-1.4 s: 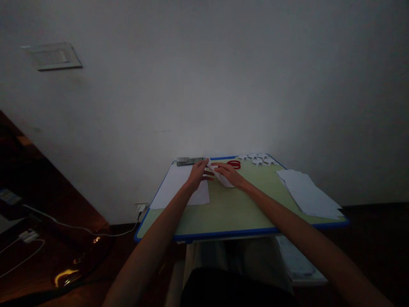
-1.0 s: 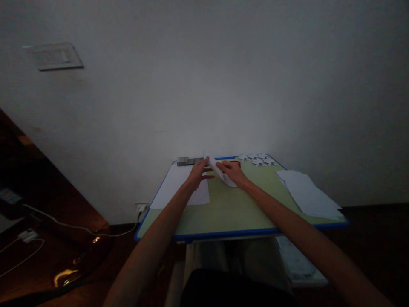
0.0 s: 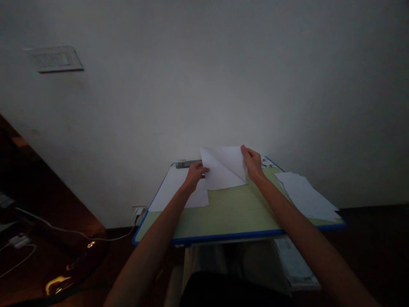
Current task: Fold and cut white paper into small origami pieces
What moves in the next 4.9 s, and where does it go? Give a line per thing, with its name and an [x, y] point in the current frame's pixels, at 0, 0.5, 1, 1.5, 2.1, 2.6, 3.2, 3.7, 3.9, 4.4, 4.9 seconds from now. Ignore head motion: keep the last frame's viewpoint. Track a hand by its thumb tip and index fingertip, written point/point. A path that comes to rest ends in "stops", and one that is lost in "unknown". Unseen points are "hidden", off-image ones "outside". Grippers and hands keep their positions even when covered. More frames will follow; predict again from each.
white paper sheet with diagonal crease: [224, 167] [231, 166] [225, 163] [219, 162] [238, 155] [259, 215] [241, 199] [239, 219] [240, 225] [241, 230] [241, 230]
right hand: [242, 144]/[241, 155] [256, 140]/[255, 149] [241, 149]/[242, 149] [232, 151]/[235, 159] [241, 179]/[239, 156] [257, 199]/[253, 201] [252, 181]/[250, 188] [251, 191]/[252, 199] [251, 193]/[251, 194] [255, 193]/[252, 194] [256, 191]/[256, 184]

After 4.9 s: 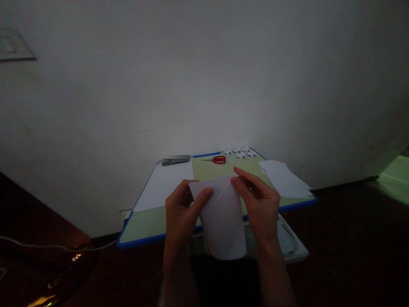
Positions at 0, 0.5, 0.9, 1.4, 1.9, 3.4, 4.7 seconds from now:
white paper sheet with diagonal crease: [220, 217] [220, 214] [221, 215] [220, 220] [220, 226] [225, 216] [222, 198]
left hand: [210, 189]/[204, 190] [212, 189]/[206, 189] [211, 189]/[205, 190] [196, 185]/[201, 195] [194, 185]/[192, 185] [201, 185]/[200, 190] [205, 186]/[203, 185]
right hand: [233, 179]/[233, 172] [236, 179]/[237, 172] [235, 179]/[235, 175] [237, 182]/[237, 182] [238, 183]/[237, 184] [232, 187]/[235, 183] [238, 180]/[235, 168]

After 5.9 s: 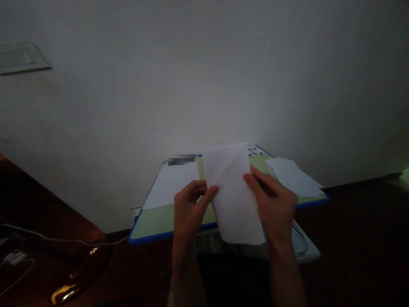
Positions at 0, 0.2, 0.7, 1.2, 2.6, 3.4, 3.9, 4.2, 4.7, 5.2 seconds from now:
white paper sheet with diagonal crease: [232, 193] [232, 193] [227, 188] [229, 180] [239, 167] [250, 161] [251, 162] [249, 162] [249, 161] [252, 158]
left hand: [218, 187]/[213, 186] [216, 187]/[212, 186] [211, 181]/[207, 184] [214, 184]/[212, 186] [224, 188]/[224, 192] [229, 191]/[228, 196] [229, 195]/[228, 196] [224, 188]/[222, 201] [223, 190]/[219, 204] [216, 185]/[217, 195]
right hand: [246, 176]/[248, 167] [246, 176]/[246, 168] [241, 181]/[243, 166] [247, 178]/[250, 165] [256, 174]/[260, 166] [265, 170]/[270, 164] [266, 170]/[271, 165] [264, 170]/[269, 166] [264, 171]/[268, 167] [263, 172]/[266, 172]

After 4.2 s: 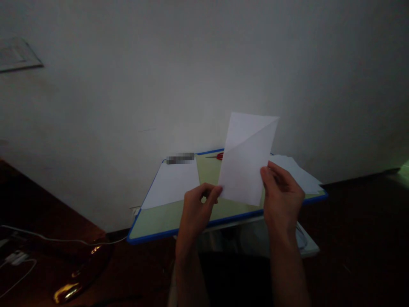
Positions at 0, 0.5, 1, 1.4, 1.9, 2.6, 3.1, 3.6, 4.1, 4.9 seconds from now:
white paper sheet with diagonal crease: [247, 159] [246, 159] [250, 156] [235, 187] [244, 225] [240, 222] [226, 225] [221, 213] [258, 244] [262, 228]
left hand: [221, 186]/[219, 200] [221, 189]/[217, 203] [214, 183]/[215, 193] [202, 186]/[202, 189] [233, 210]/[233, 216] [224, 212]/[224, 222] [186, 213]/[184, 225] [185, 215]/[186, 222] [229, 227]/[232, 222] [246, 215]/[249, 218]
right hand: [261, 168]/[266, 164] [261, 168]/[265, 165] [260, 169]/[264, 170] [263, 194]/[272, 212] [240, 208]/[237, 210] [249, 211]/[246, 216] [269, 206]/[268, 212] [255, 197]/[254, 175] [277, 209]/[276, 208] [267, 210]/[255, 215]

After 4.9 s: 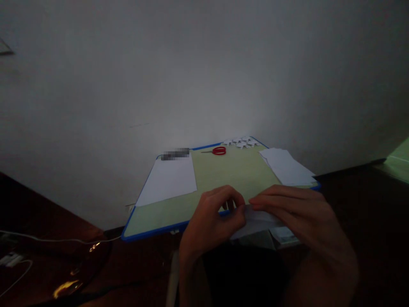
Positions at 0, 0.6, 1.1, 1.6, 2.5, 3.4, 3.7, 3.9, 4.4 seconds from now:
white paper sheet with diagonal crease: [256, 222] [261, 225] [261, 218] [253, 202] [235, 193] [240, 215] [232, 194] [224, 180] [240, 184]
left hand: [240, 209]/[244, 212] [227, 221]/[230, 228] [205, 216]/[208, 223] [199, 197]/[201, 193] [192, 188]/[191, 192] [231, 213]/[232, 212] [214, 191]/[215, 194] [207, 183]/[206, 182] [219, 189]/[216, 188]
right hand: [261, 204]/[249, 209] [295, 198]/[292, 203] [310, 189]/[316, 188] [294, 173]/[295, 173] [272, 170]/[274, 170] [257, 179]/[255, 180] [268, 170]/[271, 154] [256, 175]/[266, 150] [236, 180]/[237, 180]

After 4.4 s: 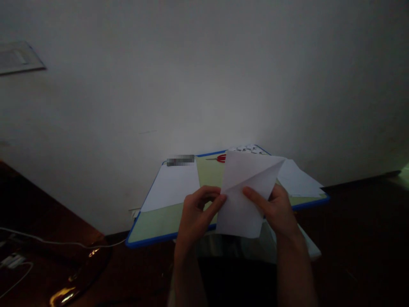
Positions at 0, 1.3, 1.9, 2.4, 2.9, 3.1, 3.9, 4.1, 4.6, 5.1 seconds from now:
white paper sheet with diagonal crease: [247, 193] [238, 203] [232, 188] [236, 192] [238, 194] [239, 196] stops
left hand: [225, 197]/[223, 196] [213, 188]/[218, 185] [212, 185]/[217, 183] [226, 187]/[224, 187] [226, 186]/[224, 183] [228, 188]/[224, 185] [227, 190]/[224, 187] [226, 190]/[224, 188] [226, 190]/[224, 189] [214, 186]/[216, 188]
right hand: [243, 189]/[244, 189] [247, 205]/[236, 190] [246, 193]/[246, 185] [250, 182]/[252, 167] [256, 178]/[253, 167] [256, 177]/[253, 170] [255, 179]/[251, 173] stops

